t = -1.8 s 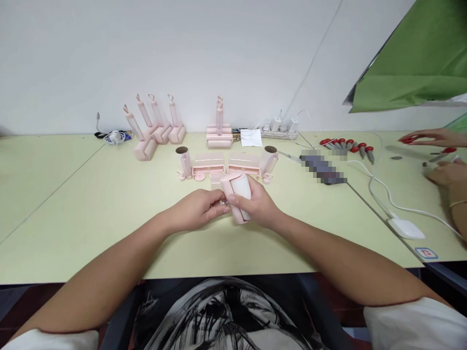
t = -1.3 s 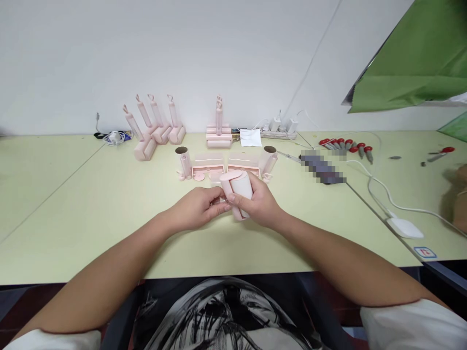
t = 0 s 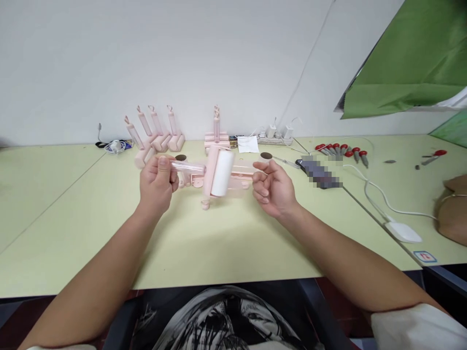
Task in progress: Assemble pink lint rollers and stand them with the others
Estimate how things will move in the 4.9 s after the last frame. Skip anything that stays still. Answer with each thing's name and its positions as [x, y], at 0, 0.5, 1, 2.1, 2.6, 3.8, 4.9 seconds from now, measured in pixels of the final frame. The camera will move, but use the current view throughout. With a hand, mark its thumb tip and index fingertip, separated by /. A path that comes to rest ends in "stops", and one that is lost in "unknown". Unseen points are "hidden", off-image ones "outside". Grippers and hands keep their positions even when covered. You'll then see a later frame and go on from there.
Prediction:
pink lint roller with clear handle: [214, 173] [233, 175] [275, 184] [285, 191] [287, 197] [219, 192] [244, 160]
pink handle cap with loop: [206, 204] [206, 204] hidden [224, 205] [224, 212] hidden hidden
left hand: [169, 153]/[176, 163] [196, 167]/[198, 176] [212, 198]/[207, 195] [232, 206]/[223, 217] [232, 216]/[218, 226] [212, 190]/[199, 184] [218, 203]/[218, 188]
right hand: [269, 157]/[255, 165] [238, 187]/[237, 176] [241, 186]/[236, 191] [242, 198]/[235, 198] [240, 206]/[233, 205] [228, 209]/[233, 206] [247, 175]/[250, 177]

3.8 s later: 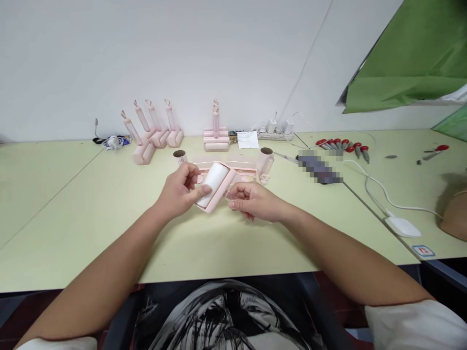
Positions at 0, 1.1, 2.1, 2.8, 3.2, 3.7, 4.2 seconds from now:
pink lint roller with clear handle: [218, 188] [244, 155] [224, 179] [224, 179] [225, 179] [225, 181] [223, 182]
translucent pink roller cover: hidden [229, 188] [204, 163] [212, 169] [220, 173] [222, 176] [221, 177]
left hand: [211, 186]/[198, 179] [218, 199]/[218, 184] [195, 172]/[195, 165] [204, 179]/[208, 165] [210, 182]/[215, 168] [216, 187]/[222, 174] [204, 175]/[211, 176]
right hand: [228, 205]/[233, 201] [247, 171]/[250, 173] [233, 193]/[233, 192] [231, 194]/[231, 193] [231, 194]/[232, 195] [230, 194]/[234, 198] [232, 191]/[236, 199]

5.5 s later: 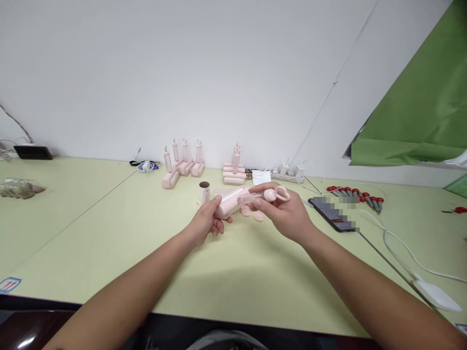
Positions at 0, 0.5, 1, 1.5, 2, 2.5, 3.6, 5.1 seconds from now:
pink lint roller with clear handle: [239, 201] [240, 175] [234, 182] [234, 182] [233, 183] [230, 181] [214, 161] [214, 164]
pink handle cap with loop: [277, 194] [255, 149] [237, 158] [240, 161] [238, 159] [237, 159] [223, 141] hidden
translucent pink roller cover: [229, 203] [237, 179] [233, 187] [234, 187] [233, 188] [228, 185] [212, 165] [213, 168]
left hand: [221, 194]/[230, 206] [237, 218]/[237, 218] [242, 230]/[243, 232] [240, 229]/[241, 232] [239, 228]/[240, 231] [238, 227]/[240, 230] [244, 234]/[246, 233] [242, 235]/[243, 236]
right hand: [252, 201]/[251, 193] [242, 157]/[251, 158] [232, 165]/[236, 166] [233, 167]/[238, 166] [241, 173]/[244, 164] [237, 164]/[231, 153] [221, 145]/[221, 139] [218, 152]/[218, 140]

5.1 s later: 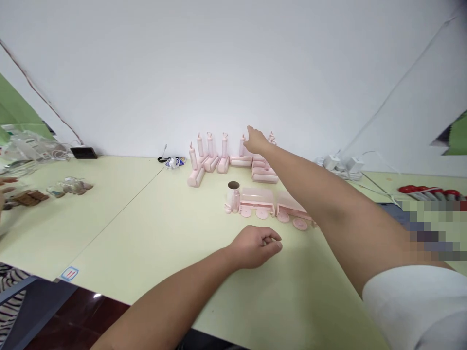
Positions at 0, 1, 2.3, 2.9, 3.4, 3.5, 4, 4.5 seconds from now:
pink lint roller with clear handle: [242, 158] [251, 162] stops
translucent pink roller cover: [241, 162] [251, 167] stops
white adhesive paper roll: hidden [325, 204] [283, 237] [278, 227] stops
round pink end cap: [283, 217] [283, 217] hidden [294, 227] [286, 228] [287, 229] [284, 228] hidden
left hand: [281, 246]/[280, 246] [286, 243]/[281, 246] [303, 253]/[293, 219] [294, 241]/[282, 229] [297, 244]/[285, 228] [297, 242]/[284, 227] stops
right hand: [246, 144]/[246, 131] [333, 197]/[340, 200] [295, 220]/[290, 228] [293, 236]/[287, 220] [284, 237]/[283, 224] [281, 235]/[281, 229] [284, 237]/[281, 228] [291, 238]/[279, 229]

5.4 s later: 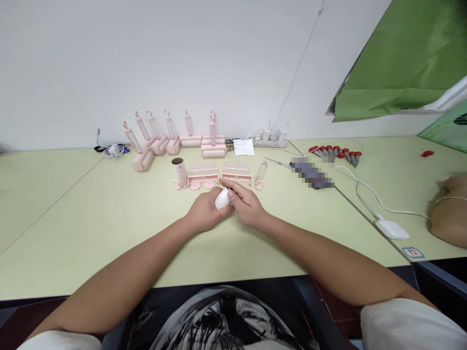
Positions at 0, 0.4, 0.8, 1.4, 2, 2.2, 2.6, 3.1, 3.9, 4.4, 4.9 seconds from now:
white adhesive paper roll: [223, 198] [224, 198] [222, 196] [212, 188] [211, 191] [211, 191] [211, 191] [212, 192] [213, 193] [212, 189] [213, 186]
round pink end cap: hidden [230, 192] [228, 189] [214, 182] [213, 183] [213, 182] [213, 183] [214, 184] hidden hidden hidden
round pink end cap: hidden hidden hidden hidden hidden hidden [236, 201] [234, 200] [232, 192] [228, 190] [229, 184]
left hand: [234, 206]/[225, 201] [234, 206]/[228, 201] [232, 202]/[226, 198] [221, 192]/[213, 173] [221, 192]/[214, 179] [221, 192]/[214, 179] [222, 193]/[215, 179] [222, 194]/[216, 181] [206, 176]/[206, 182] [203, 178]/[208, 181] [199, 176]/[206, 180]
right hand: [228, 191]/[218, 181] [226, 197]/[217, 179] [228, 196]/[234, 163] [230, 192]/[226, 176] [227, 202]/[228, 193] [235, 215]/[236, 198] [238, 207]/[229, 201] [229, 205]/[233, 206] [228, 192]/[234, 191] [228, 195]/[230, 194] [229, 192]/[229, 187]

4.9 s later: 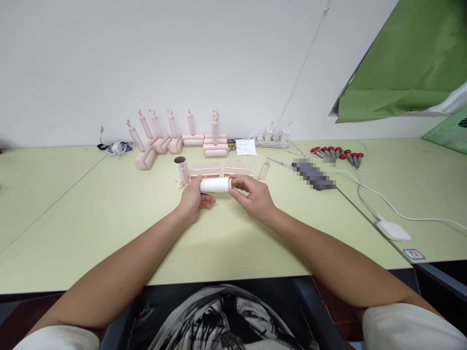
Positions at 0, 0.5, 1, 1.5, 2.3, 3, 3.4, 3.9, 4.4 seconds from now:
white adhesive paper roll: [215, 185] [216, 183] [222, 177] [228, 203] stops
round pink end cap: [231, 184] [231, 182] [237, 171] hidden hidden hidden hidden hidden hidden
left hand: [201, 175]/[208, 179] [200, 174]/[207, 180] [208, 175]/[218, 182] [241, 224]/[233, 182] [238, 219]/[228, 187] stops
right hand: [231, 191]/[231, 187] [231, 189]/[232, 183] [225, 198]/[234, 163] unknown

